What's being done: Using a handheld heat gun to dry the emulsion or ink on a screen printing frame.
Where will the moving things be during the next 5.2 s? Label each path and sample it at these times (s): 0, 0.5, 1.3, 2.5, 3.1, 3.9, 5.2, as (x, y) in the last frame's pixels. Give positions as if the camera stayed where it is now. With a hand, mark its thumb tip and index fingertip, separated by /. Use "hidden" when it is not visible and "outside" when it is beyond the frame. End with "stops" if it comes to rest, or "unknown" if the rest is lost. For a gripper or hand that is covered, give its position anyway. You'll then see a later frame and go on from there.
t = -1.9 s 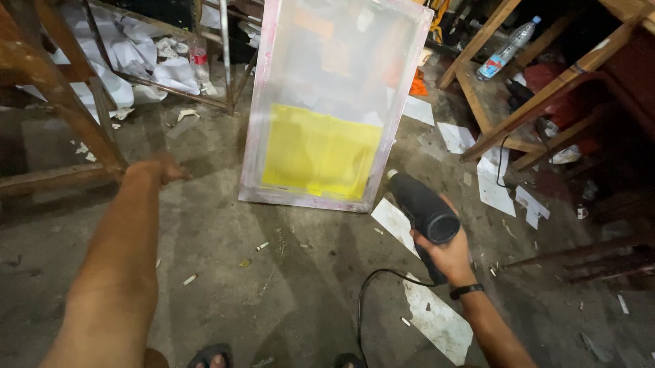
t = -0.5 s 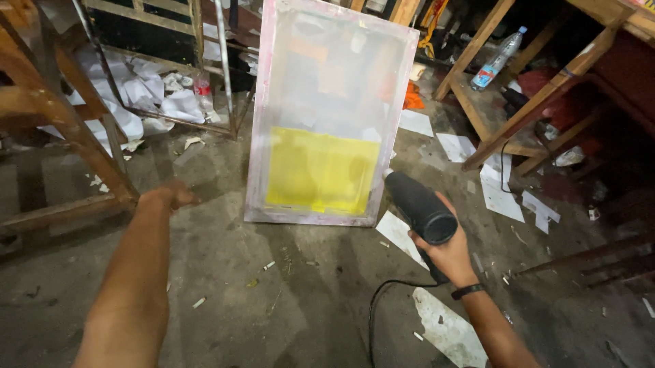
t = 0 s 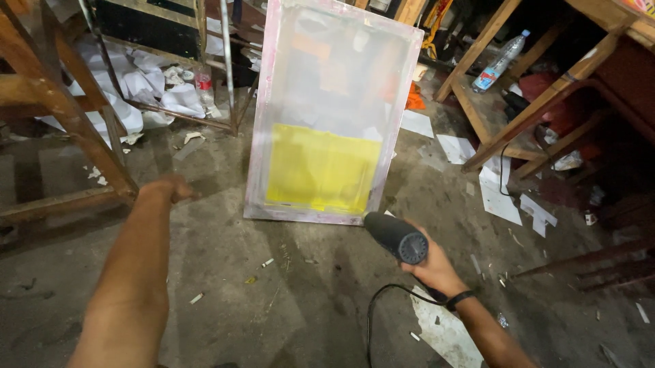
black corded heat gun: (397, 238) (406, 211) (393, 222) (399, 203) (383, 216) (365, 235) (366, 231)
right hand: (393, 266)/(405, 222) (395, 237)/(420, 196) (386, 247)/(403, 202) (378, 231)/(405, 189) (377, 244)/(394, 199) (371, 264)/(370, 210) (364, 259)/(372, 207)

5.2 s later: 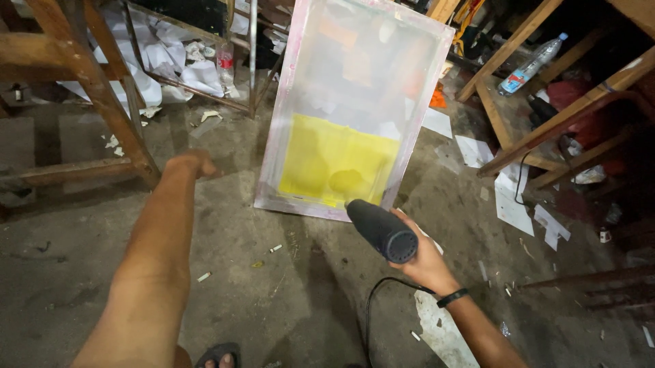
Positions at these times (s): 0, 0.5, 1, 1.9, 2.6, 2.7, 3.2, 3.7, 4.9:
black corded heat gun: (383, 232) (380, 231) (400, 210) (371, 243) (383, 214) (386, 211) (381, 213) (360, 237) (367, 194)
left hand: (219, 174)/(206, 174) (216, 175)/(203, 174) (210, 175)/(203, 178) (213, 175)/(203, 177) (212, 175)/(201, 176) (213, 176)/(201, 177) (211, 175)/(199, 175) (212, 173)/(199, 173) (203, 173)/(199, 176)
right hand: (378, 261)/(391, 208) (386, 263)/(387, 204) (395, 243)/(417, 191) (382, 271)/(375, 215) (385, 248)/(396, 193) (384, 245)/(398, 191) (380, 247)/(395, 193) (368, 265)/(366, 210) (362, 229)/(381, 175)

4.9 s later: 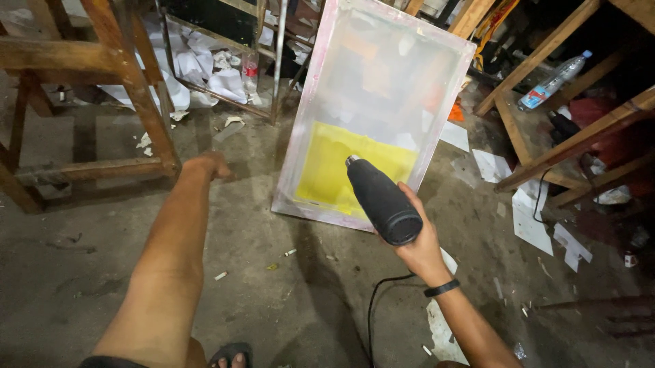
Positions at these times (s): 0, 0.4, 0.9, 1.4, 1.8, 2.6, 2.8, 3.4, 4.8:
black corded heat gun: (385, 201) (367, 220) (347, 243) (361, 216) (374, 198) (347, 228) (339, 240) (346, 214) (401, 203)
left hand: (225, 175)/(221, 178) (233, 175)/(219, 175) (234, 175)/(221, 175) (238, 175)/(225, 173) (232, 170)/(224, 174) (236, 173)/(225, 172) stops
right hand: (379, 235)/(399, 183) (374, 249)/(378, 195) (361, 259)/(347, 212) (366, 248)/(369, 190) (369, 231)/(389, 176) (354, 255)/(352, 201) (348, 261)/(342, 213) (353, 242)/(354, 187) (383, 233)/(416, 190)

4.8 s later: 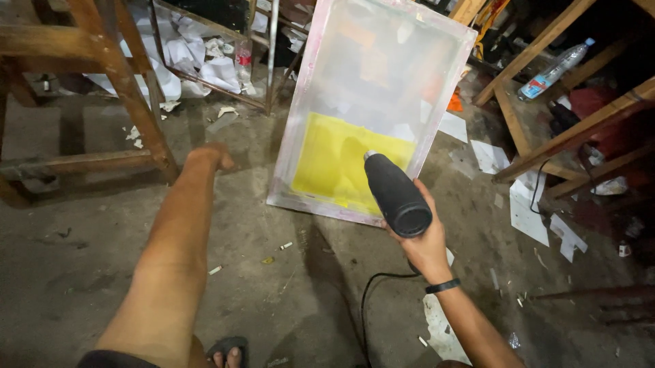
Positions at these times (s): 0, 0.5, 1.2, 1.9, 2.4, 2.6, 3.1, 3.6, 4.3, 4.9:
black corded heat gun: (398, 195) (414, 202) (440, 213) (455, 219) (466, 225) (460, 225) (430, 217) (391, 201) (349, 199) (383, 211)
left hand: (232, 166)/(220, 162) (236, 170)/(224, 165) (242, 169)/(228, 168) (249, 169)/(235, 172) (252, 167)/(237, 165) (250, 166)/(239, 164) (252, 162)/(240, 164) (243, 165)/(231, 163) (241, 167)/(225, 165) (241, 165)/(231, 166)
right hand: (379, 225)/(414, 181) (396, 228)/(432, 189) (418, 235)/(458, 201) (431, 242)/(474, 210) (439, 247)/(484, 217) (434, 247)/(477, 217) (410, 242)/(449, 201) (374, 230)/(403, 186) (341, 228)/(363, 176) (373, 240)/(398, 192)

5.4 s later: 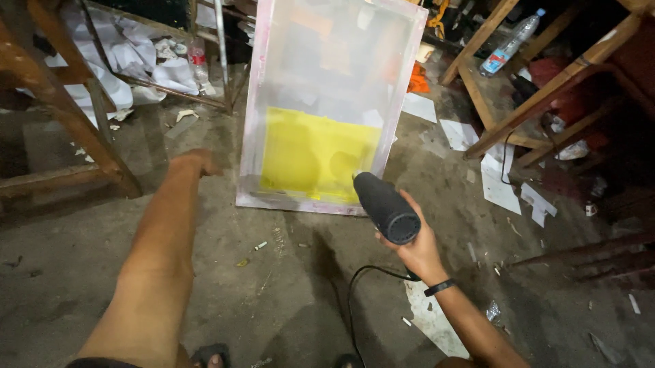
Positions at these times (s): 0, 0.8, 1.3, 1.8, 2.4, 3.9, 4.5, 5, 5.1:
black corded heat gun: (387, 209) (409, 217) (395, 223) (361, 218) (317, 214) (358, 229) (388, 233) (399, 235) (400, 236)
left hand: (222, 175)/(208, 172) (240, 169)/(224, 168) (239, 164)/(226, 164) (224, 162)/(211, 164) (198, 168)/(187, 170) (214, 167)/(205, 170) (229, 174)/(217, 174) (226, 166)/(211, 169) (225, 168)/(207, 173)
right hand: (397, 220)/(403, 194) (397, 241)/(425, 202) (385, 250)/(404, 209) (357, 249)/(371, 198) (323, 239)/(324, 187) (361, 259)/(366, 205) (384, 260)/(398, 213) (394, 262)/(409, 215) (395, 263)/(411, 218)

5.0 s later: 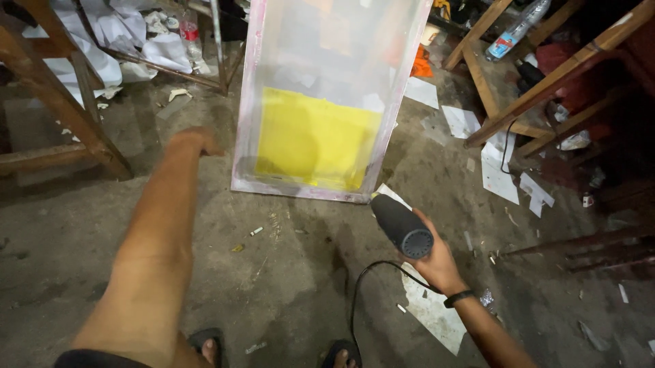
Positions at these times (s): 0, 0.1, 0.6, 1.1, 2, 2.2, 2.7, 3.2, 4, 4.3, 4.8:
black corded heat gun: (401, 227) (403, 227) (396, 233) (361, 226) (313, 216) (308, 219) (324, 226) (349, 231) (374, 231) (381, 232) (388, 233)
left hand: (223, 151)/(207, 154) (222, 153)/(203, 157) (226, 145)/(209, 148) (210, 145)/(198, 148) (192, 150)/(174, 144) (188, 152)/(175, 152) (200, 151)/(186, 148) (207, 149)/(195, 153) (216, 151)/(208, 154) (226, 153)/(211, 154) (226, 155)/(210, 157)
right hand: (396, 254)/(412, 207) (396, 255)/(414, 210) (391, 260)/(406, 213) (366, 253)/(367, 200) (326, 241)/(318, 190) (324, 245)/(313, 196) (343, 249)/(329, 201) (366, 261)/(355, 209) (384, 262)/(384, 210) (385, 260)/(392, 212) (389, 260)/(398, 215)

